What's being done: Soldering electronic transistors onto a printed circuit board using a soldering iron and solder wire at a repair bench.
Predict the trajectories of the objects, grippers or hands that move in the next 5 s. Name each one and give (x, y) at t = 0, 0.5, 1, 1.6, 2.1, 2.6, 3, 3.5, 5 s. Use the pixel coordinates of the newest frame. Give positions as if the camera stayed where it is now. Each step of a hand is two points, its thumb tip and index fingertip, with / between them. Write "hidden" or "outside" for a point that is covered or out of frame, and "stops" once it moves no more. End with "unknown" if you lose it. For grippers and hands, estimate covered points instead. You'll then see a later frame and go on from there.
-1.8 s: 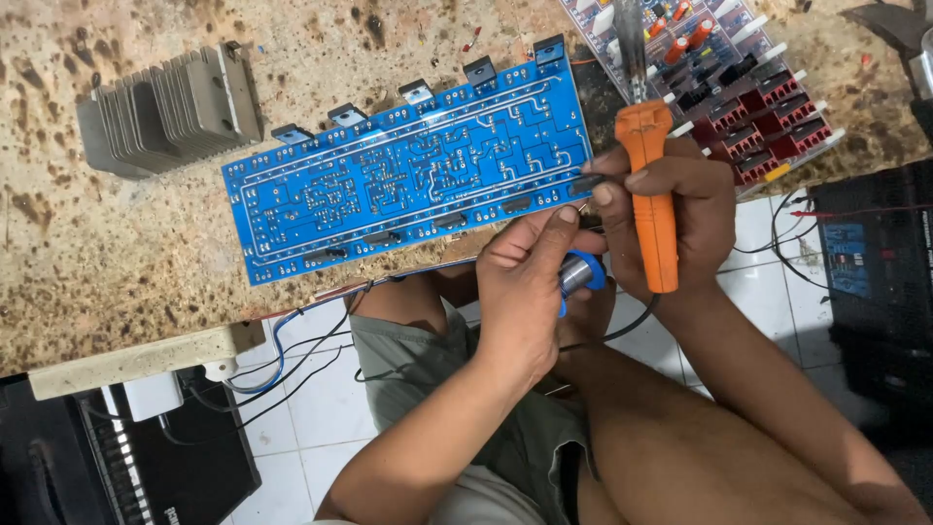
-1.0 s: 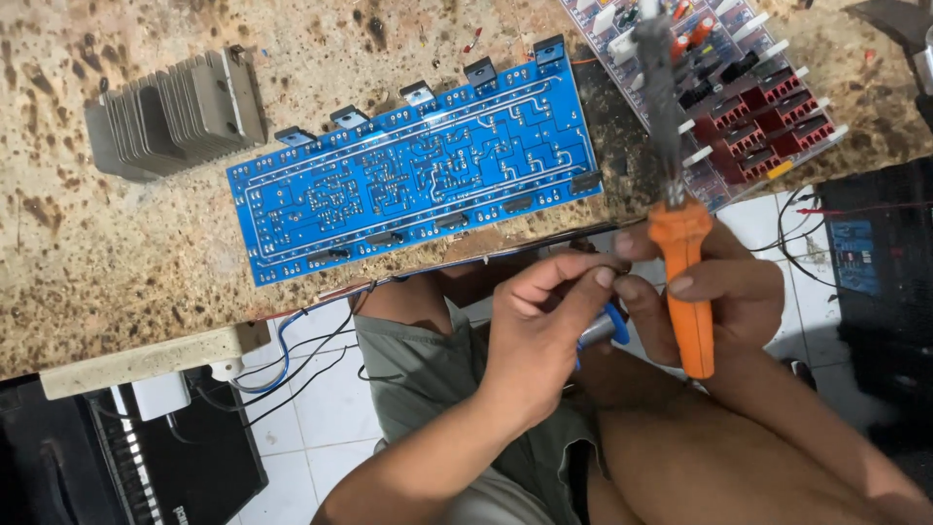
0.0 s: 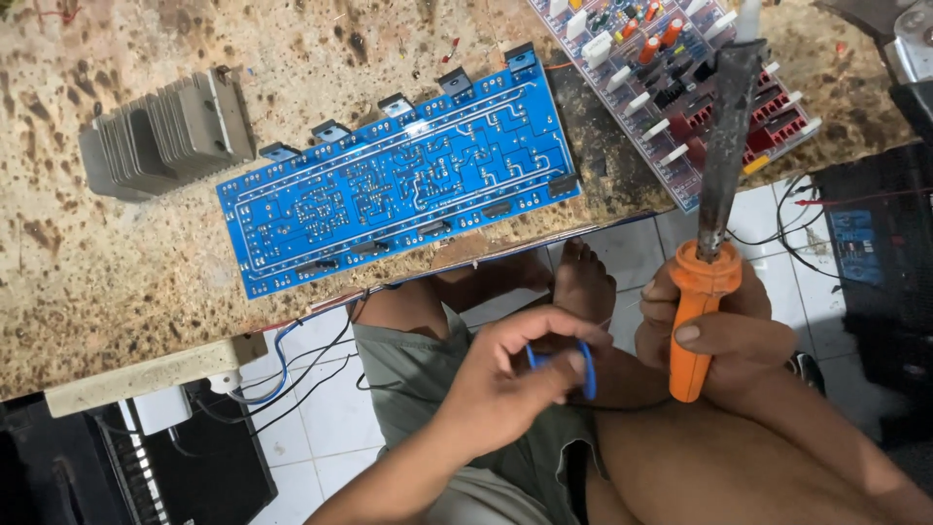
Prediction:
orange-handled soldering iron: (709, 251) (737, 251) (782, 254) (816, 332) (736, 318) (728, 313) stops
blue spool of solder wire: (561, 369) (563, 406) (493, 351) (478, 327) (490, 322) (490, 319) (495, 317) (498, 302) (490, 281)
left hand: (588, 357)/(603, 348) (599, 380)/(616, 377) (544, 318)/(545, 307) (519, 280)/(514, 288) (521, 275)/(520, 285) (525, 272)/(521, 285) (526, 269)/(525, 281) (532, 258)/(532, 270) (529, 254)/(525, 264)
right hand: (686, 332)/(698, 300) (702, 329)/(734, 304) (779, 342)/(725, 300) (582, 245)/(564, 256) (805, 373)/(800, 405) (788, 368)/(762, 378) (760, 342)/(771, 377) (774, 350)/(760, 376) (793, 356)/(771, 385)

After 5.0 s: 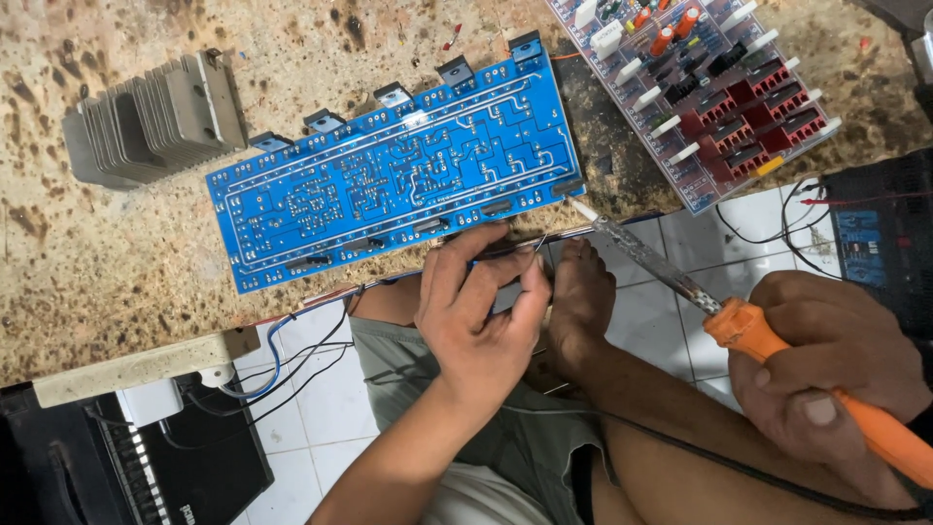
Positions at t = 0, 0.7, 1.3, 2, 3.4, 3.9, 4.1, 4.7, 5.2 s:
orange-handled soldering iron: (735, 321) (739, 317) (738, 314) (743, 317) (776, 331) (789, 335) (782, 334) (759, 326) (749, 318)
blue spool of solder wire: (490, 280) (492, 272) (490, 270) (489, 270) (146, 289) (143, 272) stops
left hand: (531, 252)/(527, 262) (533, 247)/(531, 254) (534, 242)/(532, 248) (534, 243)/(532, 246) (96, 230)/(130, 306) (38, 197)/(90, 230) (17, 247)/(4, 200) (557, 201)/(561, 157) (571, 192)/(566, 178)
right hand: (809, 367)/(782, 394) (816, 368)/(772, 382) (813, 372)/(775, 377) (821, 369)/(781, 376) (866, 387)/(815, 393) (893, 400)/(832, 404) (882, 395)/(819, 401) (823, 369)/(811, 404) (809, 360)/(797, 391)

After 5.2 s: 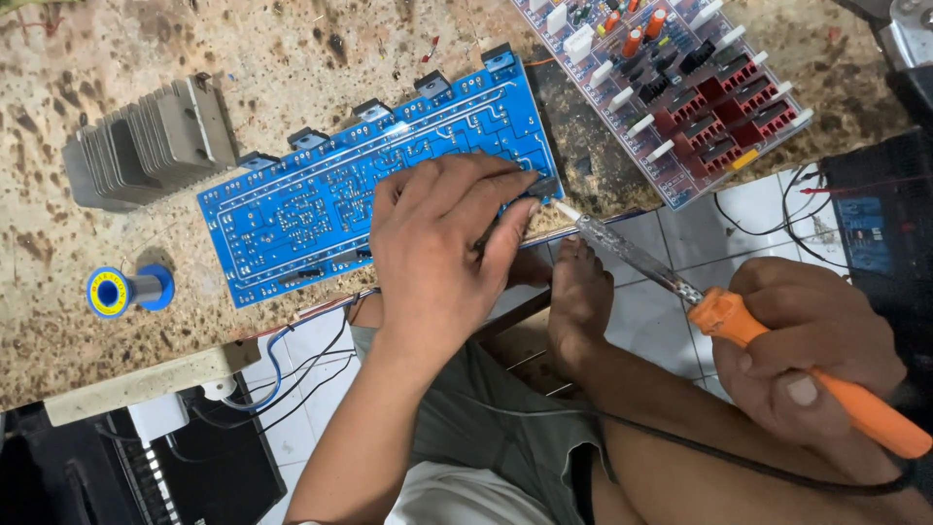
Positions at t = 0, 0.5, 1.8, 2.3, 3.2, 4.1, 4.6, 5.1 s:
right hand: (771, 348)/(769, 380) (762, 353)/(763, 376) (756, 345)/(749, 368) (747, 340)/(761, 373) (745, 341)/(764, 373) (755, 350)/(761, 377) (753, 344)/(757, 372) (730, 328)/(754, 369)

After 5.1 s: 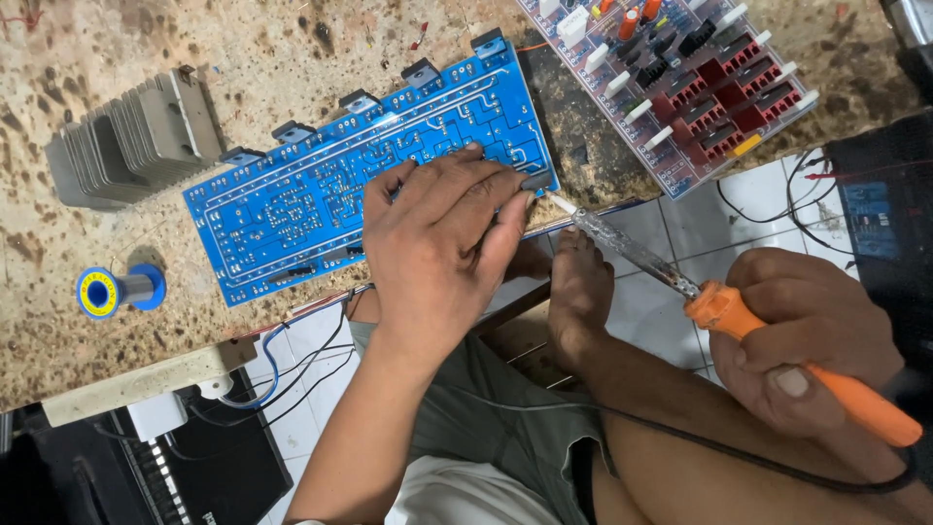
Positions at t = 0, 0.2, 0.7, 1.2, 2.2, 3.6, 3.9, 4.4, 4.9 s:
orange-handled soldering iron: (711, 305) (710, 305) (712, 306) (772, 306) (689, 185) (653, 200) (680, 225) (660, 260) (725, 238)
blue spool of solder wire: (121, 290) (121, 290) (121, 290) (121, 290) (121, 290) (85, 312) (246, 452) (538, 353) (588, 385)
left hand: (525, 190)/(524, 184) (527, 190)/(526, 184) (526, 188)/(525, 182) (528, 187)/(527, 181) (500, 192)/(526, 158) (90, 298)/(37, 296) (247, 412)/(256, 394) (545, 307)/(561, 309) (568, 368)/(611, 343)
right hand: (734, 322)/(759, 363) (736, 326)/(751, 363) (740, 330)/(762, 365) (843, 362)/(810, 374) (645, 294)/(683, 259) (594, 303)/(643, 271) (621, 343)/(666, 309) (601, 351)/(619, 309) (644, 320)/(704, 321)

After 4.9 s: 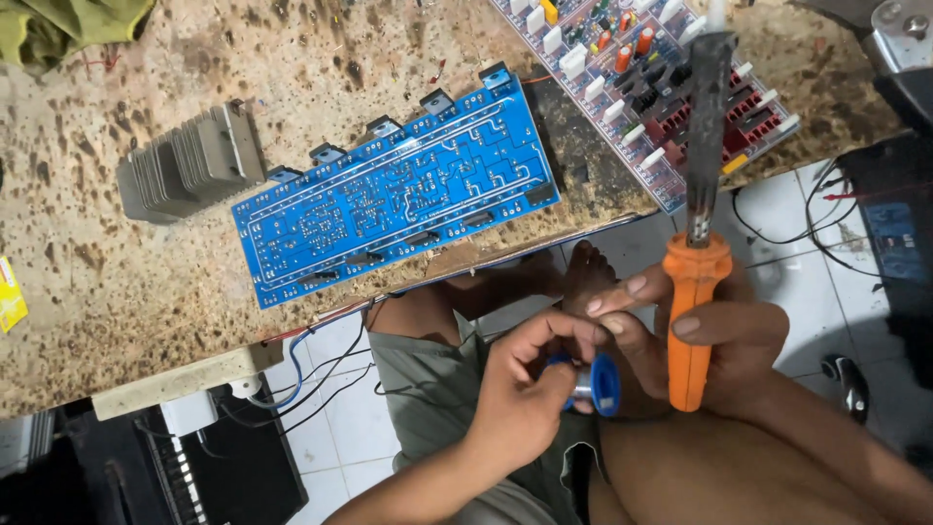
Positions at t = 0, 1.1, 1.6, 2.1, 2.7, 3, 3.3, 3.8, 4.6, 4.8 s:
orange-handled soldering iron: (697, 245) hidden hidden (706, 306) (696, 307) stops
blue spool of solder wire: (582, 385) (465, 321) (482, 312) (481, 313) (488, 307) (489, 300) (491, 298) (490, 294) (491, 289) (491, 286)
left hand: (563, 369)/(601, 345) (505, 290)/(493, 298) (513, 272)/(506, 287) (507, 271)/(502, 293) (511, 266)/(503, 295) (510, 259)/(501, 272) (511, 259)/(505, 272) (508, 254)/(502, 267) (510, 249)/(508, 258) (511, 248)/(507, 256)

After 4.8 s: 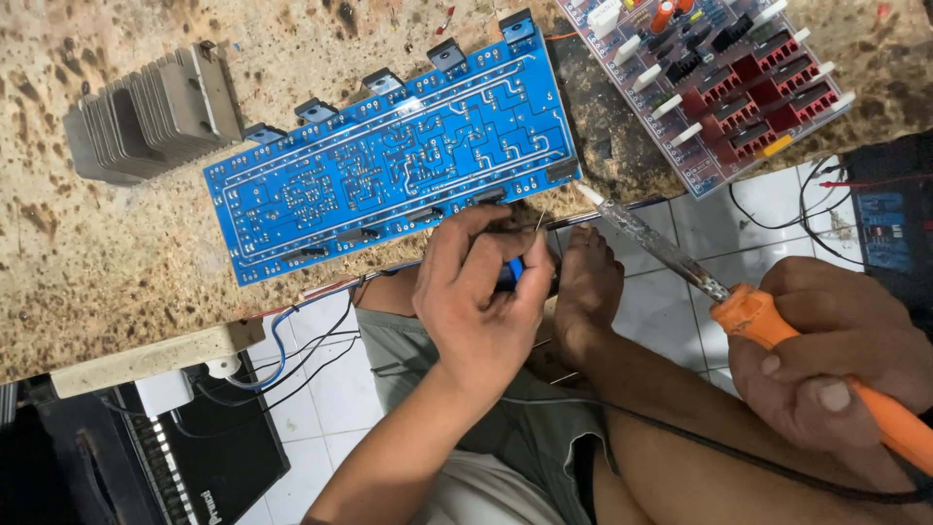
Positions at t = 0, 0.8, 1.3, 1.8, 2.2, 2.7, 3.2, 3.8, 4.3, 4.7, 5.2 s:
orange-handled soldering iron: (741, 309) (752, 313) (744, 306) (737, 314) (728, 306) (726, 308) (726, 300) (726, 305) (722, 307) (720, 308) (737, 316)
left hand: (533, 231)/(529, 241) (534, 232)/(523, 246) (534, 229)/(522, 253) (521, 238)/(510, 253) (523, 232)/(516, 246) (525, 226)/(523, 236) (530, 219)/(525, 228) (531, 218)/(529, 224) (538, 212)/(528, 224) (529, 221)/(524, 227) (520, 239)/(516, 238)
right hand: (816, 364)/(772, 365) (826, 367)/(792, 377) (823, 366)/(775, 367) (823, 367)/(770, 375) (793, 359)/(761, 368) (796, 365)/(761, 370) (799, 344)/(769, 359) (745, 331)/(780, 366) (774, 346)/(754, 374) (789, 360)/(750, 370) (781, 356)/(777, 384)

